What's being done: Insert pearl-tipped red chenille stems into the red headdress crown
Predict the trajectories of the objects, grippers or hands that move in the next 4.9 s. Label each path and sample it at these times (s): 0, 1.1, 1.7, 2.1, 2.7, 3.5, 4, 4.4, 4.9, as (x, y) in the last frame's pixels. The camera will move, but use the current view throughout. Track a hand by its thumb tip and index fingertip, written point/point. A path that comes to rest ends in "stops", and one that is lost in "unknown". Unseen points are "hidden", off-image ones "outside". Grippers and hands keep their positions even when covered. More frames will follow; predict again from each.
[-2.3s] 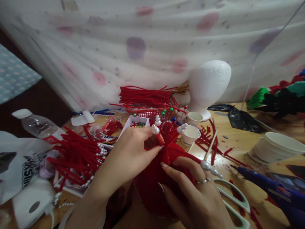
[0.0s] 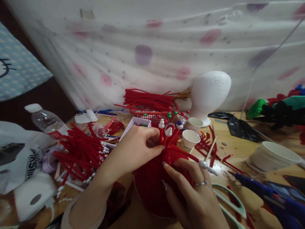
left hand: (161, 147)/(168, 147) (162, 146)/(163, 149) (166, 144)/(164, 145) (163, 146)/(166, 146) (164, 146)/(164, 148) (163, 146)/(165, 148) (164, 146)/(165, 149) (163, 146)/(165, 147) (166, 141)/(165, 144)
right hand: (172, 182)/(165, 165) (171, 182)/(164, 165) (187, 195)/(183, 195) (172, 180)/(165, 163) (173, 179)/(164, 166) (175, 179)/(164, 166) stops

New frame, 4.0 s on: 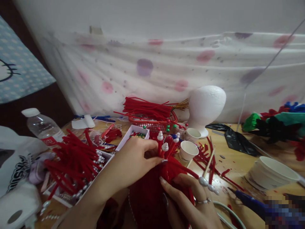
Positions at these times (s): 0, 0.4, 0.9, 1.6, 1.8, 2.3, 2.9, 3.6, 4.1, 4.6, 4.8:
red domed headdress with pearl trim: (155, 196) (154, 197) (155, 195) (155, 196) (154, 196) (158, 203) (163, 208) (170, 216) (167, 216) (156, 211) (155, 211)
left hand: (162, 158)/(163, 161) (162, 158)/(163, 159) (165, 153)/(164, 156) (162, 154)/(163, 159) (162, 154)/(164, 158) (161, 155)/(162, 153) (146, 149)/(149, 148) (163, 193)/(165, 172) (165, 196)/(169, 177) (161, 159)/(161, 152) (160, 162)/(155, 152)
right hand: (174, 195)/(162, 180) (175, 196)/(162, 180) (175, 196)/(162, 179) (176, 196)/(161, 180) (176, 197)/(162, 180) (187, 200)/(177, 184) (199, 190)/(192, 178) (202, 201)/(192, 192) (184, 181)/(180, 165) (170, 161)/(171, 156) (168, 159)/(167, 156)

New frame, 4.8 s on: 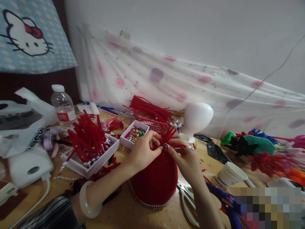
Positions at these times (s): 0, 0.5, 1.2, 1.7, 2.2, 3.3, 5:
bunch of pearl-tipped red chenille stems: (168, 135) (169, 144) (172, 140) (170, 140) (171, 144) (162, 145) (171, 138)
red domed headdress with pearl trim: (154, 176) (156, 178) (158, 180) (160, 181) (163, 183) (161, 177) (165, 183)
left hand: (161, 147)/(159, 140) (160, 149)/(163, 146) (166, 146)/(165, 141) (165, 145)/(163, 143) (163, 149)/(166, 147) (156, 162)/(158, 153) unknown
right hand: (168, 145)/(167, 145) (166, 147)/(165, 146) (172, 143)/(174, 141) (172, 145)/(176, 147) (166, 146)/(165, 143) (160, 147)/(155, 148) (169, 145)/(160, 147)

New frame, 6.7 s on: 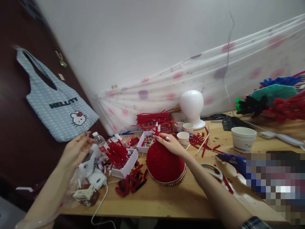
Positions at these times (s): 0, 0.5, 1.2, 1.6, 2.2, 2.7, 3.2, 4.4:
right hand: (156, 137)/(153, 140) (156, 137)/(157, 142) (155, 138)/(153, 137) (156, 138)/(154, 138) (155, 138)/(153, 140) (154, 138)/(153, 138) (156, 138)/(156, 137) (173, 166)/(170, 167)

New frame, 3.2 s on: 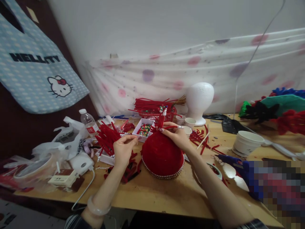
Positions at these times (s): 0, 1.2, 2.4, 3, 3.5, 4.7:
bunch of pearl-tipped red chenille stems: (161, 120) (162, 122) (162, 122) (162, 122) (162, 117) (158, 127)
left hand: (139, 137)/(136, 138) (163, 158)/(162, 157) (186, 188)/(190, 187) (142, 141)/(147, 146) (156, 124)/(159, 117) (157, 133)/(158, 131)
right hand: (161, 129)/(160, 128) (182, 165)/(180, 166) (210, 156)/(222, 164) (185, 137)/(183, 134) (161, 123)/(162, 123) (160, 128)/(158, 127)

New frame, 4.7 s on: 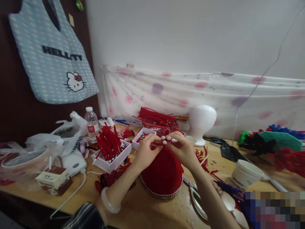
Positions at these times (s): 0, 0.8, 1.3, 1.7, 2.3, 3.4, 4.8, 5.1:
bunch of pearl-tipped red chenille stems: (163, 140) (164, 141) (165, 140) (162, 141) (165, 136) (168, 135) (165, 139) (166, 137)
left hand: (161, 146)/(162, 144) (160, 146)/(162, 144) (160, 146)/(162, 144) (160, 146)/(163, 143) (160, 143)/(163, 144) (161, 143)/(164, 140) (150, 158)/(158, 155) (165, 162)/(169, 153)

